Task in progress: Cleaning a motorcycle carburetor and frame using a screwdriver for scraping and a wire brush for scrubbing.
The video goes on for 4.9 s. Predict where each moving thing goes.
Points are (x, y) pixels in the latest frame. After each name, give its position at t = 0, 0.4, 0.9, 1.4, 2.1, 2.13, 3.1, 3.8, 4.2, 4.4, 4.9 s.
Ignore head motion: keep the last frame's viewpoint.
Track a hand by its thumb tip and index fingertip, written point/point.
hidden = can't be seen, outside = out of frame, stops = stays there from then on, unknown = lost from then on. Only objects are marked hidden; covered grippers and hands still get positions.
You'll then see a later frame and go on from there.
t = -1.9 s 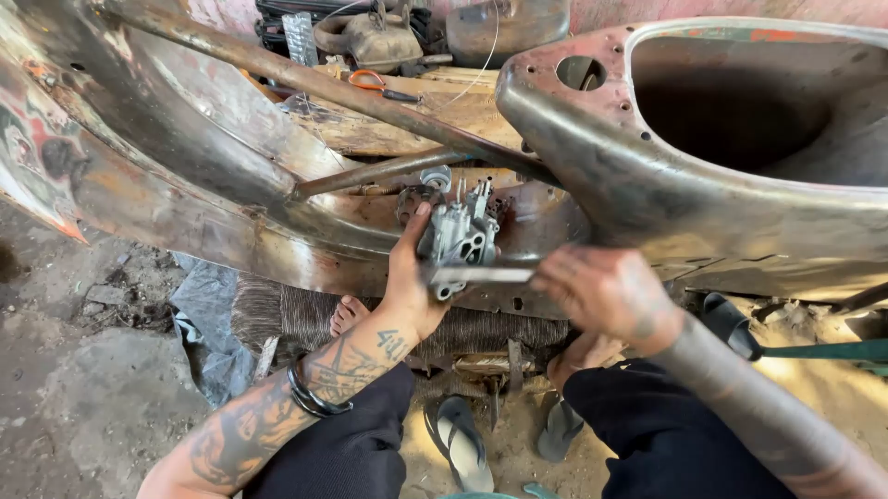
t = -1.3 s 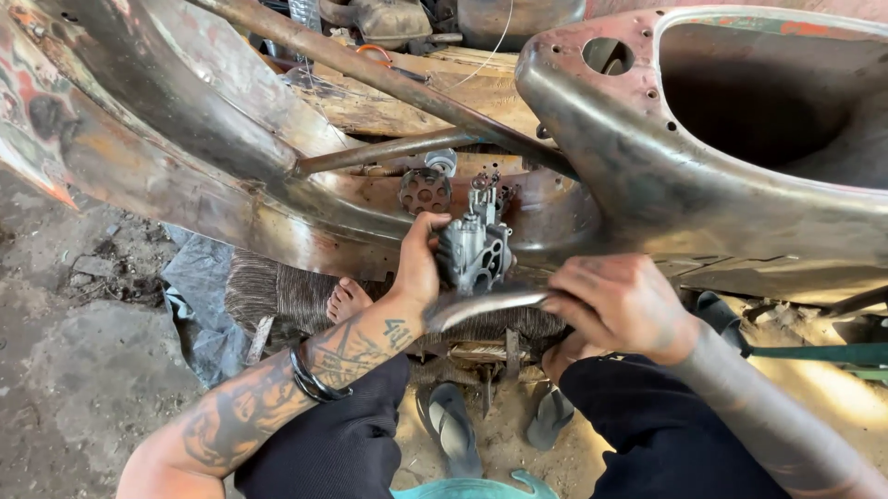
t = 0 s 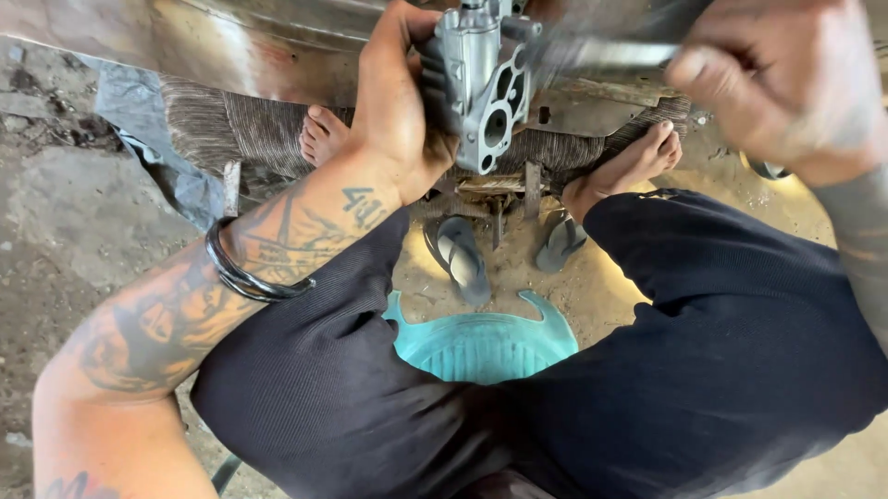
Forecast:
silver metal carburetor: (480, 83) (471, 81) (480, 76) (461, 80) (461, 132) (462, 153) (499, 379) (487, 340) (460, 365) (470, 356) (477, 331)
wire brush with curved metal handle: (617, 55) (578, 102) (582, 64) (596, 84) (645, 87) (624, 138) (630, 355) (538, 438) (562, 348) (520, 443) (557, 354)
left hand: (444, 24)/(426, 78) (431, 20)/(405, 73) (435, 17)/(427, 74) (417, 16)/(436, 76) (400, 73)/(514, 100) (408, 83)/(509, 117) (439, 364)/(540, 337) (437, 315)/(449, 343) (413, 345)/(483, 322) (420, 330)/(481, 317) (431, 303)/(454, 322)
right hand: (668, 66)/(703, 93) (626, 109)/(667, 140) (631, 78)/(628, 72) (643, 105)/(661, 98) (736, 140)/(751, 138) (705, 184)/(739, 161) (697, 363)/(750, 303) (529, 404)/(619, 378) (599, 295)/(666, 328) (513, 405)/(608, 393) (603, 318)/(629, 309)

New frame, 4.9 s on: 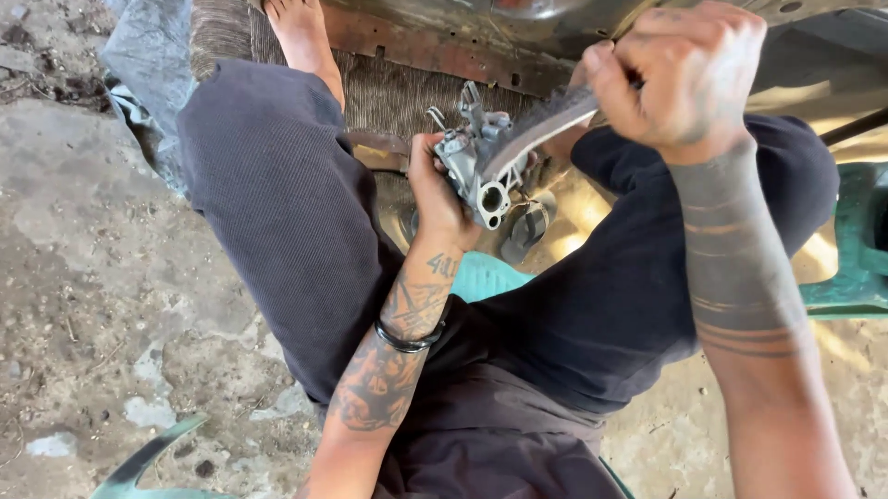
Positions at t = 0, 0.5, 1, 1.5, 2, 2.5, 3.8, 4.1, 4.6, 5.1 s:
silver metal carburetor: (479, 159) (478, 161) (476, 172) (492, 173) (488, 174) (470, 168) (472, 167) (475, 170) (464, 169) (471, 168)
wire brush with curved metal handle: (549, 122) (525, 196) (546, 263) (685, 350) (675, 321) (566, 112) (506, 226) (506, 234) (532, 158) (527, 176)
left hand: (443, 133)/(461, 147) (443, 137)/(486, 123) (442, 145)/(495, 124) (456, 143)/(507, 121) (452, 147)/(505, 122) (428, 142)/(489, 114) (435, 139)/(463, 124) (441, 141)/(462, 136) (433, 145)/(452, 139) (440, 137)/(463, 127)
right hand: (587, 39)/(600, 77) (544, 122)/(582, 144) (584, 285)/(654, 181) (758, 270)/(695, 302) (720, 289)/(679, 288) (606, 82)/(682, 125) (546, 146)/(567, 171) (526, 165)/(563, 174) (587, 95)/(624, 138) (581, 112)/(609, 148)

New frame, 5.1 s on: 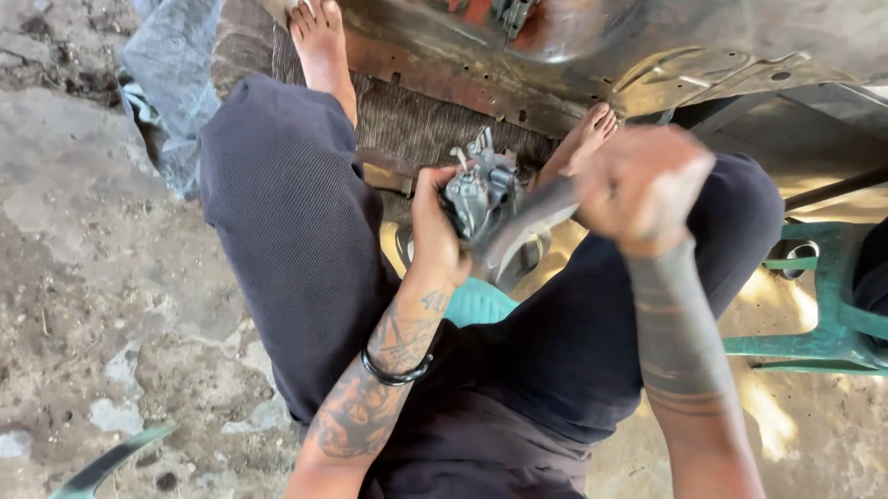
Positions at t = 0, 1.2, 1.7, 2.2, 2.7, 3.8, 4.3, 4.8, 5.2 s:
wire brush with curved metal handle: (538, 211) (547, 189) (527, 233) (513, 277) (541, 201) (533, 216) (513, 265) (539, 202) (509, 276)
left hand: (454, 165)/(477, 157) (457, 170)/(481, 165) (459, 165)/(481, 160) (458, 170)/(477, 167) (450, 170)/(474, 178) (460, 167)/(483, 163) (457, 173)/(481, 173) (455, 170)/(478, 182) (452, 168)/(469, 170)
right hand: (596, 156)/(619, 192) (590, 142)/(628, 178) (565, 178)/(598, 195) (526, 231)/(565, 233) (593, 134)/(617, 181) (585, 161)/(603, 189) (536, 204)/(561, 217) (598, 140)/(614, 184) (528, 225)/(563, 230)

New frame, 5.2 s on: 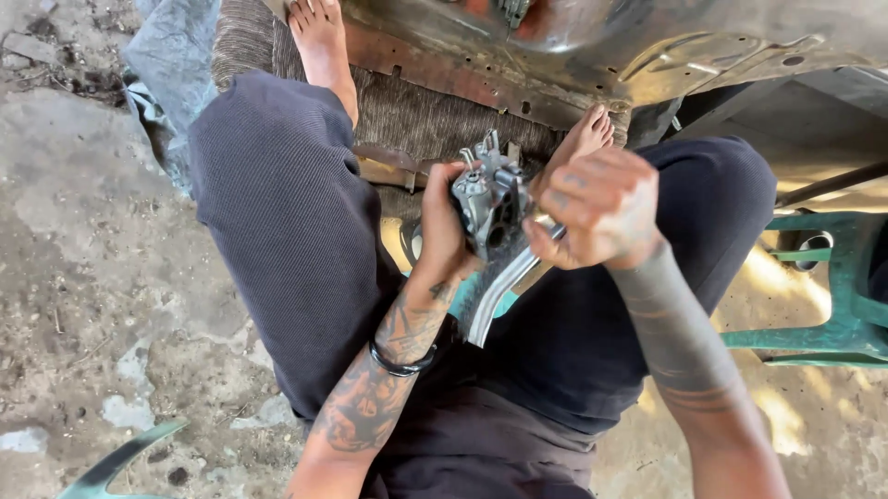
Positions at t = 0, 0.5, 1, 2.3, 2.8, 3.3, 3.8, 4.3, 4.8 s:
silver metal carburetor: (487, 198) (489, 196) (480, 190) (475, 189) (470, 192) (477, 191) (479, 196) stops
wire brush with curved metal handle: (508, 269) (546, 191) (519, 235) (538, 192) (508, 256) (503, 265) (542, 189) (516, 244) (507, 270)
left hand: (451, 161)/(468, 162) (458, 165)/(482, 171) (449, 162)/(477, 157) (450, 159)/(477, 159) (432, 163)/(460, 169) (443, 160)/(469, 157) (459, 166)/(479, 165) stops
right hand: (527, 217)/(564, 222) (604, 125)/(629, 172) (576, 170)/(584, 203) (593, 126)/(592, 162) (549, 199)/(566, 213) (535, 187)/(552, 211) (588, 132)/(613, 172) (564, 186)/(594, 211) (527, 220)/(564, 222)

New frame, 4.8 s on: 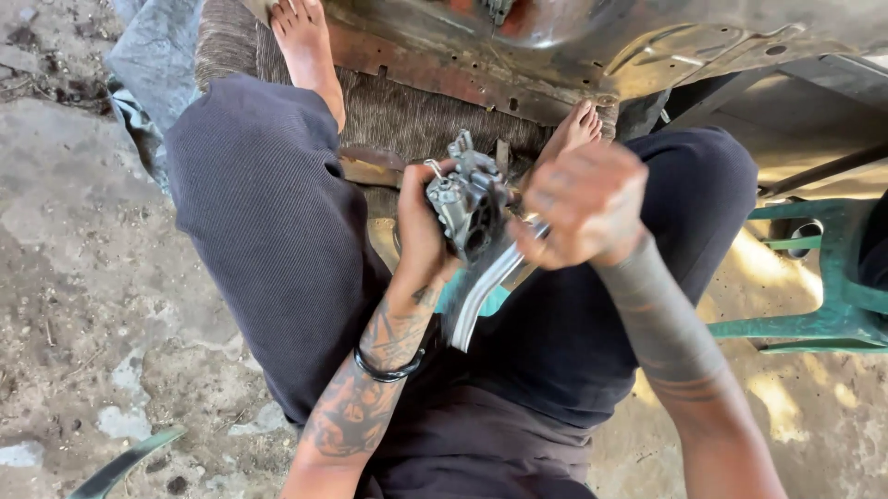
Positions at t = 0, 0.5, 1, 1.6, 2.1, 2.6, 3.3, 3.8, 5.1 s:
silver metal carburetor: (466, 198) (476, 189) (470, 183) (466, 188) (460, 191) (473, 197) (469, 195) (472, 199) (405, 276)
wire brush with curved metal handle: (494, 269) (528, 189) (508, 227) (516, 215) (508, 245) (500, 263) (511, 247) (494, 277) (560, 131)
left hand: (438, 167)/(466, 164) (442, 158)/(462, 164) (436, 157)/(455, 153) (435, 165)/(458, 162) (423, 163)/(452, 159) (442, 166)/(477, 158) (434, 166)/(461, 158) (436, 168)/(466, 161) (347, 245)/(415, 198)
right hand: (511, 219)/(550, 218) (567, 124)/(593, 164) (555, 152)/(569, 201) (572, 151)/(583, 196) (537, 182)/(561, 200) (552, 182)/(563, 210) (557, 171)/(565, 204) (508, 225)/(551, 224) (613, 87)/(593, 160)

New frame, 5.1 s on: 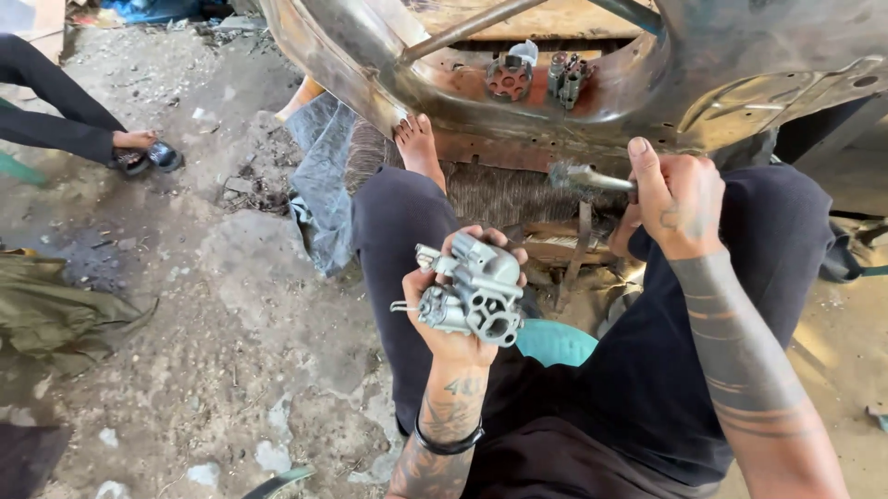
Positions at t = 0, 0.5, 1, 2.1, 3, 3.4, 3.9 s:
silver metal carburetor: (472, 288) (472, 320) (472, 345) (458, 359) (513, 338) (519, 320) (544, 310)
wire brush with curved metal handle: (602, 180) (600, 192) (588, 191) (592, 198) (602, 207) stops
left hand: (432, 266)/(476, 232) (445, 278)/(490, 273) (448, 300)/(496, 314) (436, 317)/(480, 332) (491, 299)/(531, 307) (500, 273)/(537, 283) (519, 264)/(570, 265)
right hand: (639, 141)/(637, 201) (647, 142)/(654, 212) (635, 138)/(629, 200) (633, 143)/(627, 200) (641, 144)/(631, 199) (639, 144)/(625, 200) (636, 148)/(624, 197)

